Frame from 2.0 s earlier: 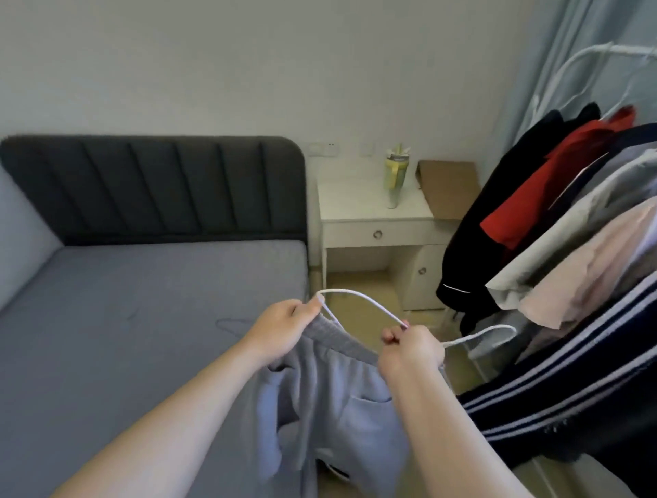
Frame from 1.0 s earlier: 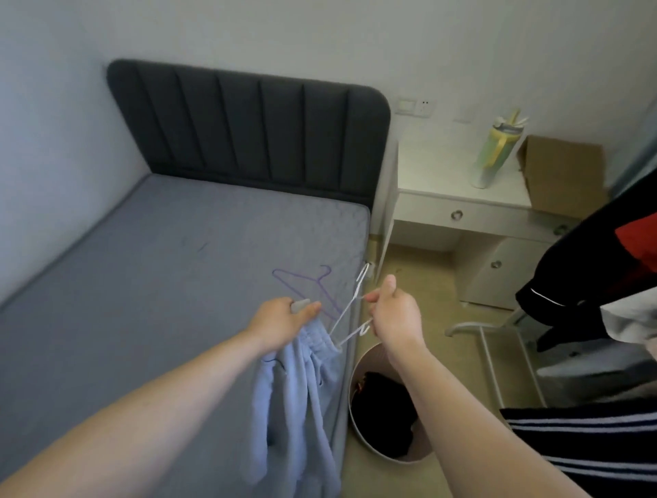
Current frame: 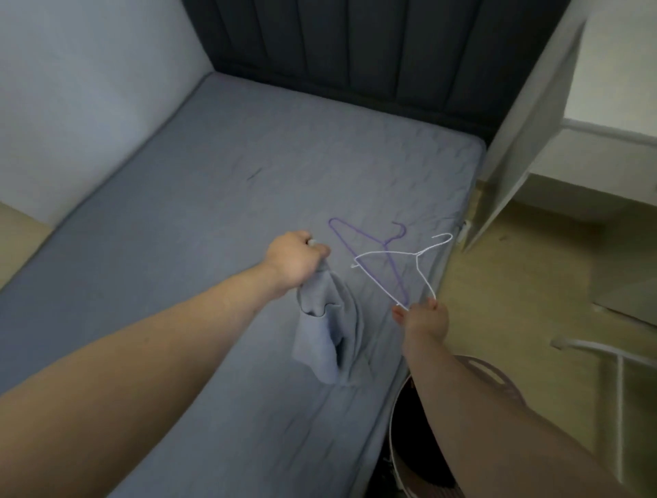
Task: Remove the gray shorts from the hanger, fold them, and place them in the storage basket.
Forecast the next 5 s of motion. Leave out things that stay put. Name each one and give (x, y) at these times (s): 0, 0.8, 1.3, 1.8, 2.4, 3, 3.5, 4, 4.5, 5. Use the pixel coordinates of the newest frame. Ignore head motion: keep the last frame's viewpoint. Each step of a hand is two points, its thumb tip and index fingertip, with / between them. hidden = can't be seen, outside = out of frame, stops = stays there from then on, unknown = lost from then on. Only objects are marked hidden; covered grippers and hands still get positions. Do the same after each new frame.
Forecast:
gray shorts: (328, 323) (341, 310) (357, 459) hidden hidden hidden hidden hidden hidden hidden
white wire hanger: (400, 269) (397, 390) stops
left hand: (327, 248)/(314, 256) (344, 244)/(328, 245) (470, 103)/(398, 126) unknown
right hand: (424, 309)/(419, 303) (361, 275)/(358, 268) (376, 263)/(438, 215) unknown

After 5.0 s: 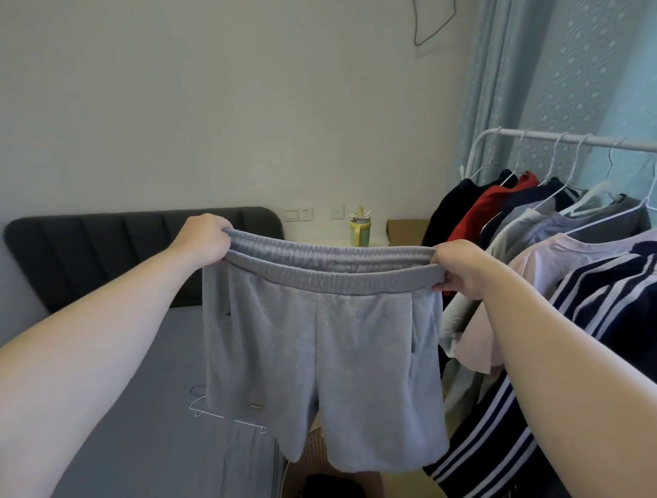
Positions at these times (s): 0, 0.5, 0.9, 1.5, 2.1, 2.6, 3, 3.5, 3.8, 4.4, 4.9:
gray shorts: (323, 344) (331, 334) (349, 353) (352, 328) (346, 359) (336, 345) (344, 330) (336, 351) (327, 351) (352, 341) (367, 309)
left hand: (214, 236)/(229, 246) (244, 270)/(243, 267) (288, 252)/(279, 256) (384, 241)/(366, 247) (366, 261)/(374, 258) (361, 247)/(369, 235) (361, 247)/(370, 232) (366, 261)/(372, 239) (356, 255)/(364, 241) (313, 219)/(315, 213) (319, 220)/(319, 218)
right hand: (435, 269)/(426, 262) (422, 306)/(405, 290) (414, 281)/(419, 279) (370, 268)/(360, 249) (362, 270)/(376, 276) (353, 284)/(373, 284) (353, 270)/(366, 253) (341, 304)/(349, 302) (327, 371)/(360, 355) (378, 261)/(420, 258) (399, 245)/(410, 225)

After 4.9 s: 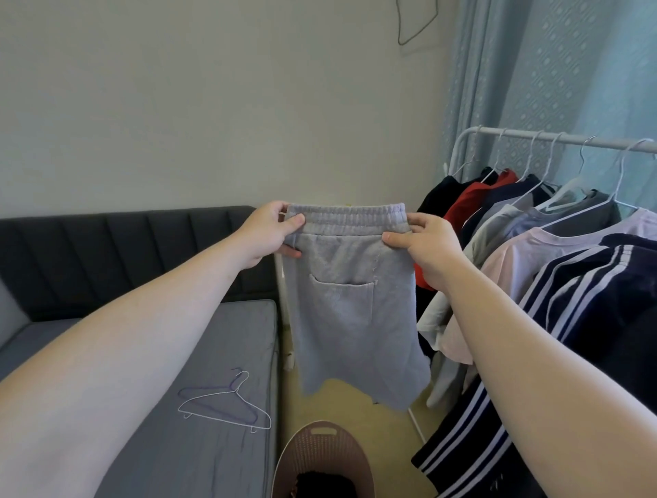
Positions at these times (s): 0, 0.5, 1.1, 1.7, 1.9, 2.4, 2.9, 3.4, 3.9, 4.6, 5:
gray shorts: (351, 303) (345, 329) (334, 337) (349, 315) (363, 301) (387, 301) (394, 294) (391, 297) (377, 281) (366, 275) (355, 336)
left hand: (303, 216)/(303, 214) (321, 213)/(321, 216) (344, 231)/(334, 224) (342, 279)/(337, 258) (328, 313)/(326, 286) (315, 339)/(324, 324) (286, 320)/(300, 310) (274, 309)/(301, 304) (271, 287)/(266, 270) (251, 225)/(262, 228) (272, 269)/(271, 279)
right hand: (381, 240)/(392, 221) (390, 248)/(397, 229) (323, 238)/(351, 251) (341, 246)/(347, 230) (351, 226)/(353, 213) (411, 189)/(415, 178) (452, 193)/(458, 183) (455, 203)/(459, 196) (468, 208)/(468, 195) (487, 215)/(492, 204) (437, 284)/(464, 286)

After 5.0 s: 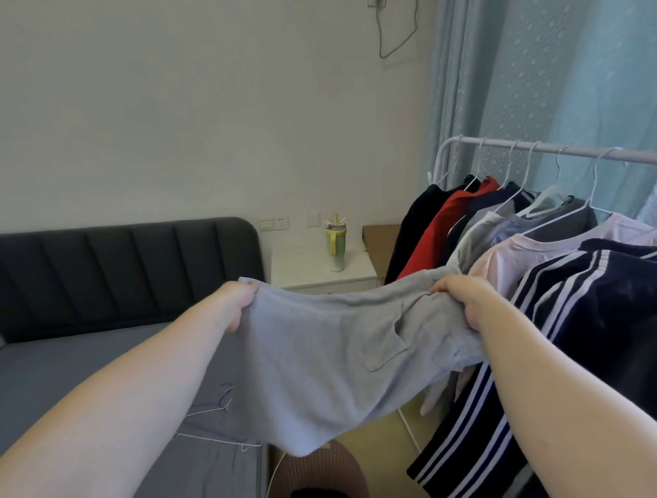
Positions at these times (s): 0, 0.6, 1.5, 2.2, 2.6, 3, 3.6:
gray shorts: (344, 349) (335, 364) (324, 316) (332, 296) (333, 307) (330, 318) (327, 333)
left hand: (258, 283)/(258, 294) (315, 283)/(317, 288) (321, 262)/(325, 246) (301, 234)/(306, 232) (295, 250)/(300, 247) (297, 256)/(299, 258) (358, 257)/(327, 258)
right hand: (424, 293)/(451, 294) (385, 274)/(394, 279) (367, 297)/(358, 278) (373, 266)/(369, 265) (376, 269)/(378, 263) (362, 293)/(373, 270) (326, 319)/(325, 279)

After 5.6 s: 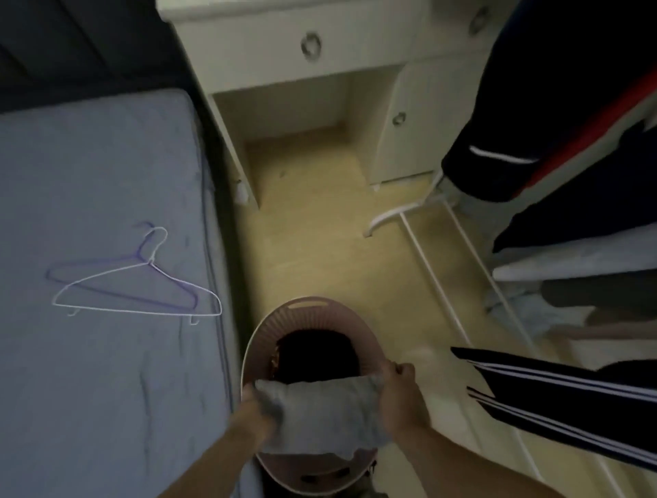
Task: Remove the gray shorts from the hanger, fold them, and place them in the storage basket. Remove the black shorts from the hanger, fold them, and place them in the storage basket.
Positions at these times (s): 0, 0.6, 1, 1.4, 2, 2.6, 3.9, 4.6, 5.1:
gray shorts: (320, 416) (317, 403) (316, 401) (326, 401) stops
left hand: (277, 410)/(259, 385) (286, 405)/(282, 382) (294, 415)/(312, 380) (301, 403)/(307, 377) (403, 434)/(407, 440) unknown
right hand: (381, 366)/(383, 375) (350, 389)/(355, 381) (334, 417)/(332, 392) (335, 396)/(336, 385) outside unknown

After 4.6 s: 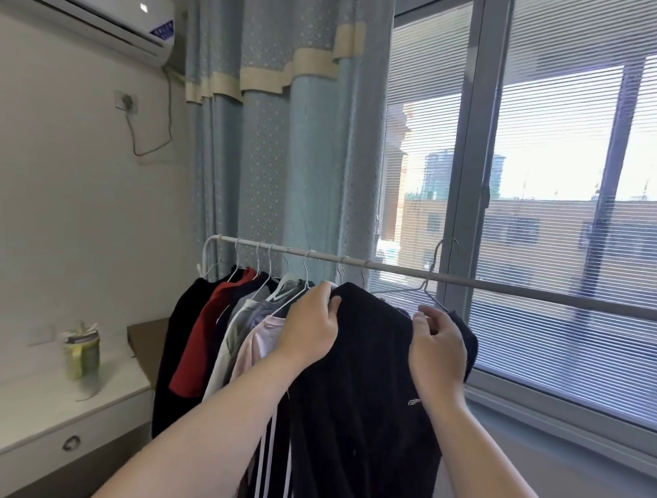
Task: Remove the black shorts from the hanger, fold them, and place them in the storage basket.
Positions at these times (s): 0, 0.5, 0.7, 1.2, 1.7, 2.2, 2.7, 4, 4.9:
black shorts with yellow print: (370, 395) (328, 440) (303, 455) (271, 487) outside outside outside outside outside
white wire hanger: (416, 298) (418, 350) (405, 374) (369, 405) (335, 430) (223, 477) (74, 488) outside outside
left hand: (336, 295)/(336, 302) (315, 318)/(315, 317) (305, 337)/(310, 331) (269, 353)/(279, 344) (232, 390)/(197, 401) (105, 484)/(57, 487) outside outside outside
right hand: (422, 313)/(415, 304) (373, 325)/(360, 339) (344, 351)/(340, 356) (288, 368)/(281, 377) (263, 408)/(251, 395) (147, 473)/(134, 459) (14, 497)/(2, 494) outside outside

